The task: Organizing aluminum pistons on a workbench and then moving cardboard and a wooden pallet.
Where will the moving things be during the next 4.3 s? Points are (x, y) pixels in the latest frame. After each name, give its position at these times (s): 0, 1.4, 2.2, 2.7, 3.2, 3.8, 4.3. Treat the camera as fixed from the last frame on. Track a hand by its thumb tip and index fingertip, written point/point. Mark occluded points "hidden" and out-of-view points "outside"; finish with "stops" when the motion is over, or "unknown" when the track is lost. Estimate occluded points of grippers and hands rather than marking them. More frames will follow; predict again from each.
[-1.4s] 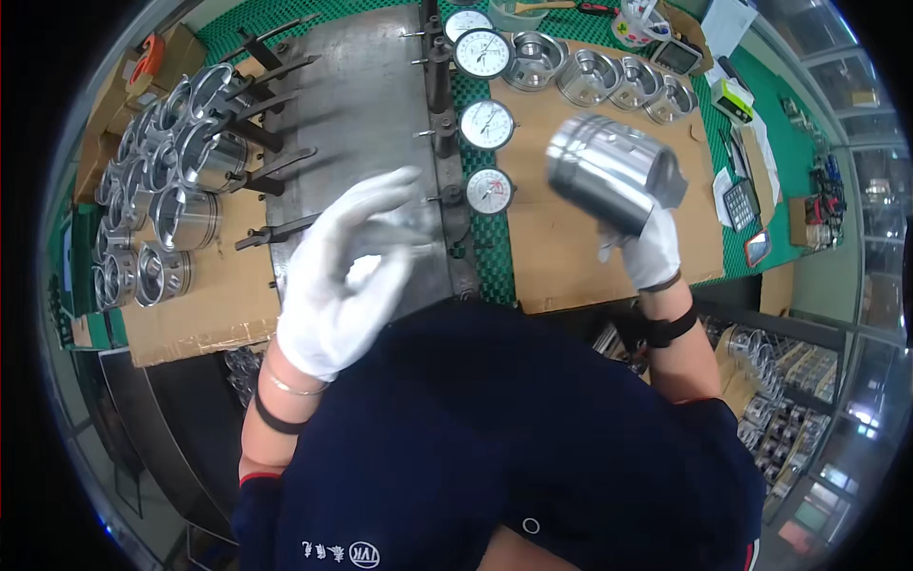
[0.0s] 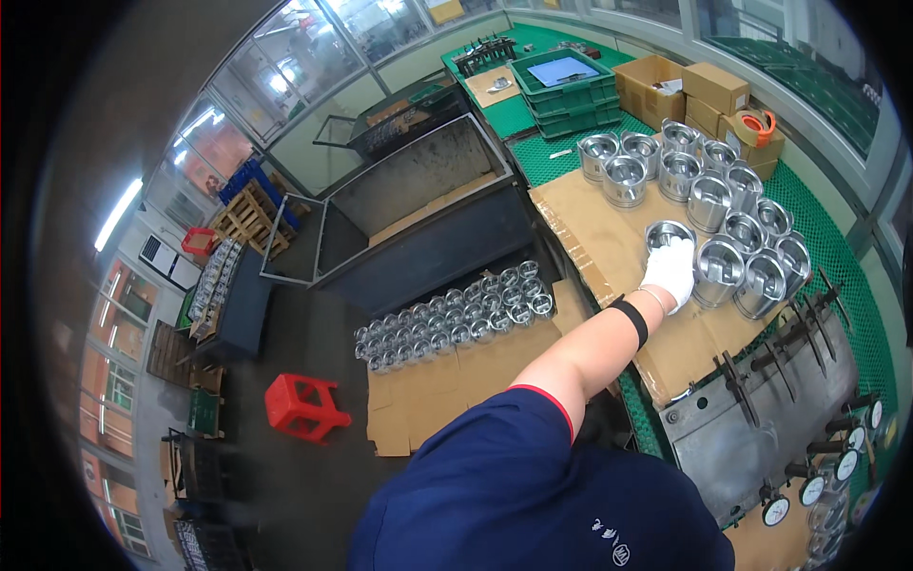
aluminum piston: (669, 247) (728, 403) (518, 192) (505, 165) (487, 159) (690, 187) (803, 322)
left hand: (689, 266)/(687, 255) (685, 415)/(703, 369) (514, 231)/(493, 197) (502, 208)/(481, 174) (487, 203)/(466, 170) (413, 200)/(413, 168) (534, 221)/(534, 209)
right hand: (814, 520)/(829, 506) (718, 435)/(771, 371) (540, 262)/(542, 210) (533, 247)/(546, 184) (515, 236)/(525, 178) (702, 215)/(695, 203) (806, 331)/(803, 327)

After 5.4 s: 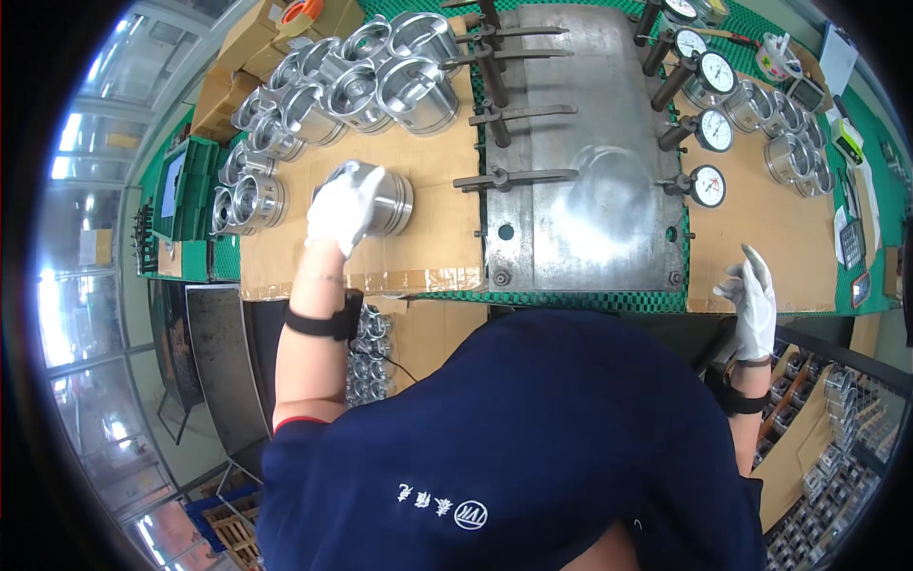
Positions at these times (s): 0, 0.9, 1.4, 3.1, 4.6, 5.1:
aluminum piston: (374, 200) (513, 196) (513, 164) (744, 183) hidden hidden
aluminum piston: (258, 201) (258, 201) (258, 201) (258, 201) (221, 231) (233, 227)
aluminum piston: (225, 211) (225, 211) (225, 211) (225, 211) (177, 251) (192, 253)
left hand: (380, 190)/(363, 171) (514, 259)/(507, 172) (512, 207)/(491, 170) outside/(642, 542) (204, 226)/(194, 204) (212, 222)/(210, 214)
right hand: (750, 264)/(745, 246) (504, 235)/(503, 151) (532, 248)/(547, 187) (739, 198)/(733, 181) (742, 220)/(725, 208) (734, 238)/(724, 238)

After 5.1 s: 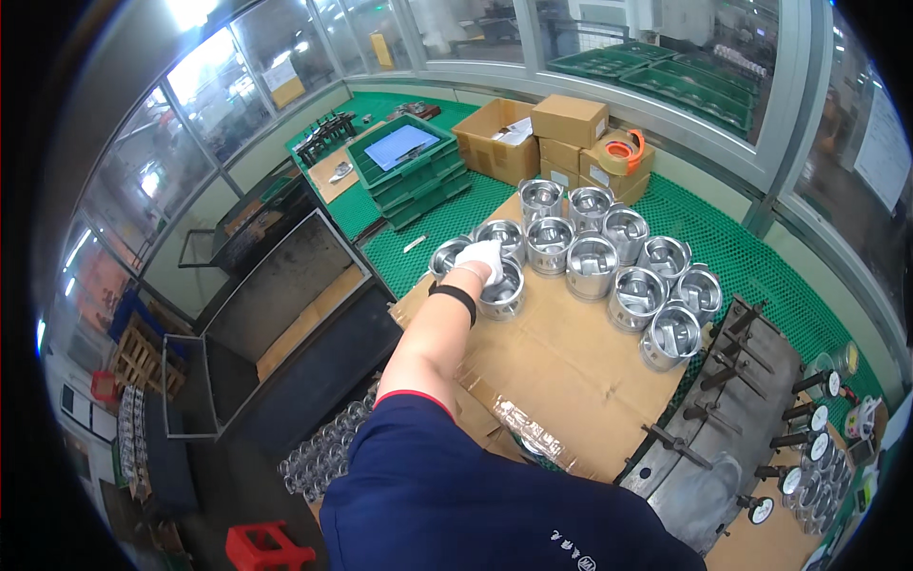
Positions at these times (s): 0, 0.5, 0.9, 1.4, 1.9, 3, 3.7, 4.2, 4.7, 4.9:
aluminum piston: (501, 290) (569, 421) (615, 476) (747, 533) (739, 506) (749, 485) (786, 524) (795, 469) stops
aluminum piston: (452, 260) (534, 363) (533, 366) (533, 366) (533, 366) (533, 366) (541, 373) (523, 363) (598, 462) (699, 516)
aluminum piston: (501, 241) (597, 358) (608, 374) stops
left hand: (494, 267)/(494, 256) (576, 398)/(584, 380) (604, 456)/(635, 430) (652, 511)/(683, 464) (687, 517)/(723, 497) (714, 497)/(739, 482) (560, 383)/(549, 338) (544, 374)/(526, 346) (599, 442)/(598, 435) (688, 489)/(693, 484)
right hand: outside (795, 529)/(798, 517) (777, 511)/(786, 490) (706, 549)/(758, 496) (712, 532)/(747, 497) (702, 525)/(721, 494) (782, 531)/(773, 534) (791, 470)/(782, 472) (779, 526)/(780, 509) (688, 556)/(729, 498)

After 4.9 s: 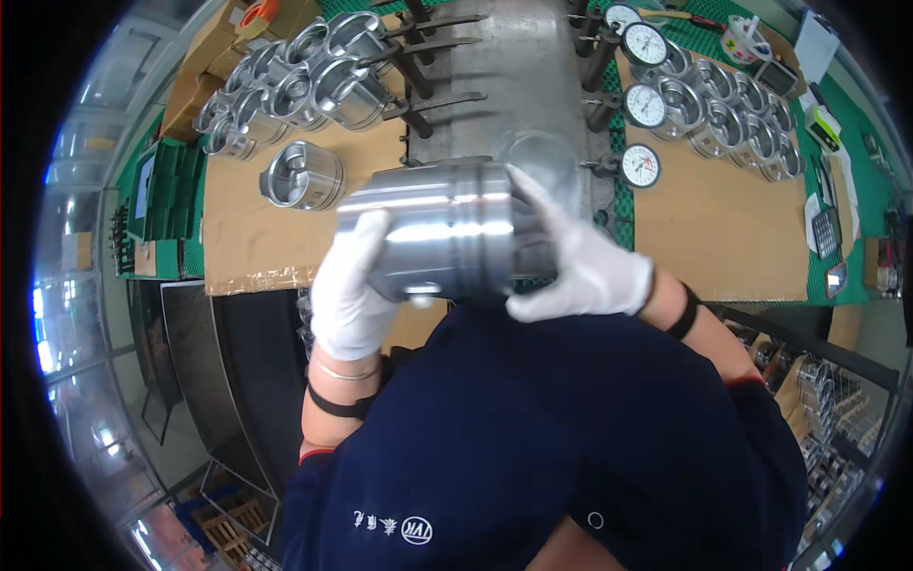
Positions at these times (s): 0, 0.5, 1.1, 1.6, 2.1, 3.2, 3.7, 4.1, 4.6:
aluminum piston: (435, 233) (518, 194) (538, 151) (535, 149) (624, 220) (783, 200) stops
aluminum piston: (302, 176) (302, 176) (302, 176) (302, 176) (302, 176) (313, 238) (492, 231) (524, 194) (540, 153)
left hand: (369, 215)/(412, 198) (508, 240)/(483, 162) (530, 186)/(513, 154) (532, 188)/(516, 150) (583, 243)/(579, 154) (302, 216)/(287, 212) (446, 269)/(458, 241) (511, 253)/(488, 165) (530, 196)/(521, 157)
right hand: (525, 286)/(521, 177) (503, 223)/(517, 140) (552, 230)/(568, 177) (550, 227)/(567, 176) (656, 230)/(648, 191) (773, 211)/(773, 207) (523, 304)/(549, 158) (522, 234)/(525, 153) (547, 238)/(571, 186)

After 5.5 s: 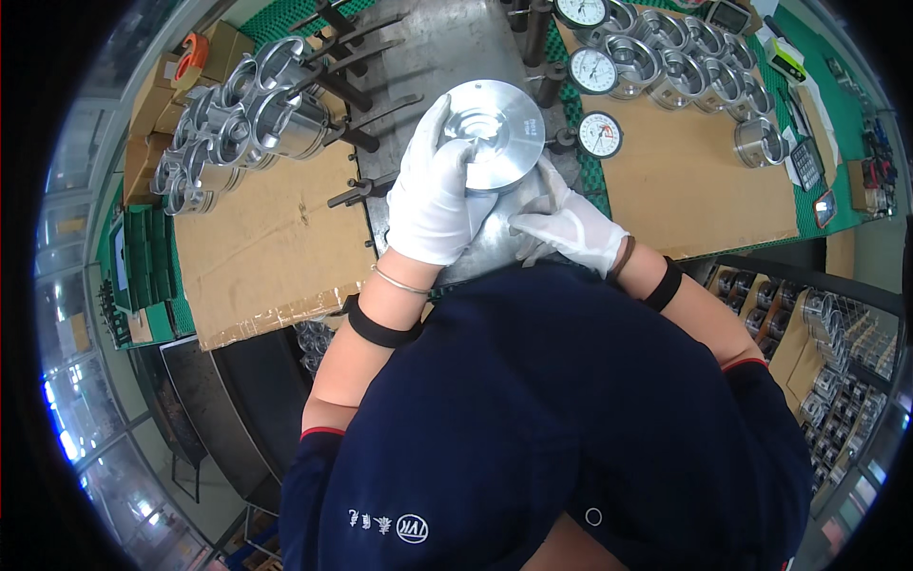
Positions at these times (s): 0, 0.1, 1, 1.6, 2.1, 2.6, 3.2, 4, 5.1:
aluminum piston: (489, 136) (492, 140) (714, 153) (711, 141) stops
aluminum piston: (290, 123) (290, 123) (289, 127) (291, 166) (300, 268) stops
aluminum piston: (240, 138) (240, 138) (238, 144) (244, 148) (284, 197) stops
aluminum piston: (187, 194) (187, 194) (187, 194) (187, 194) (187, 194) (191, 185) (256, 299) (431, 321) (489, 142)
aluminum piston: (210, 166) (210, 166) (210, 166) (210, 166) (210, 166) (226, 158) (238, 237) stops
left hand: (492, 180)/(468, 143) (487, 183)/(464, 141) (277, 135)/(229, 150) (274, 175)/(256, 163) (263, 218)/(242, 189) (211, 171)/(199, 169) (236, 275)/(239, 243) (439, 324)/(345, 232) (488, 196)/(477, 143)
right hand: (517, 225)/(534, 160) (525, 228)/(536, 159) (731, 173)/(723, 182) (728, 178)/(711, 191) (728, 209)/(716, 210) (722, 277)/(712, 272) (724, 189)/(712, 180) (496, 318)/(429, 199) (519, 223)/(532, 160)

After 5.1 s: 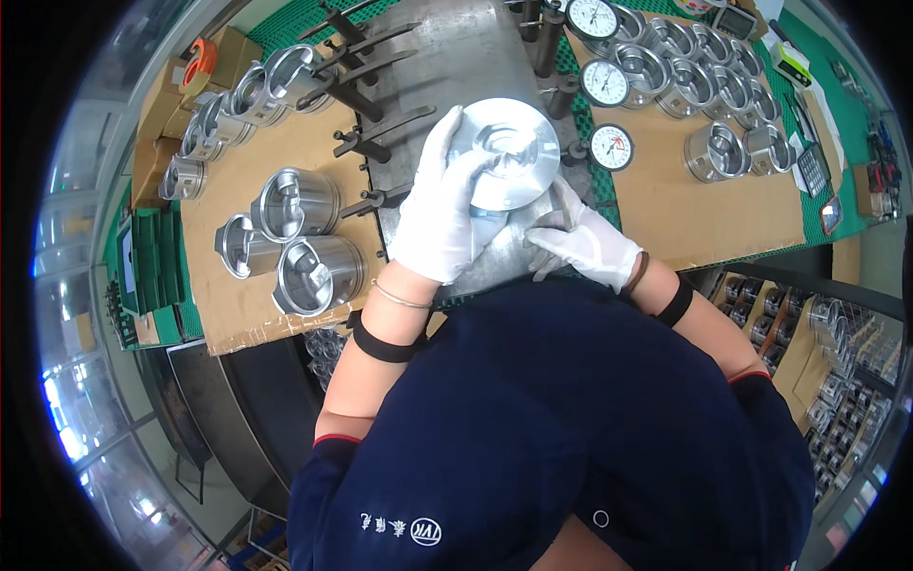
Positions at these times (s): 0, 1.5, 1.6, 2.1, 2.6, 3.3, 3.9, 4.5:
aluminum piston: (318, 274) (318, 274) (318, 274) (318, 274) (314, 272) (382, 283) (489, 201) (501, 153)
aluminum piston: (504, 154) (680, 177) (672, 171) (685, 156) (697, 143) (704, 154) stops
left hand: (502, 208)/(492, 155) (480, 221)/(477, 171) (470, 229)/(462, 183) (357, 267)/(345, 232) (341, 264)/(312, 275) (322, 325)/(333, 279) (491, 263)/(478, 201) (503, 208)/(490, 159)
right hand: (532, 234)/(545, 171) (687, 190)/(671, 198) (676, 178)/(662, 192) (692, 159)/(681, 173) (704, 149)/(693, 159) (512, 307)/(495, 184) (494, 248)/(479, 164) (528, 240)/(542, 179)

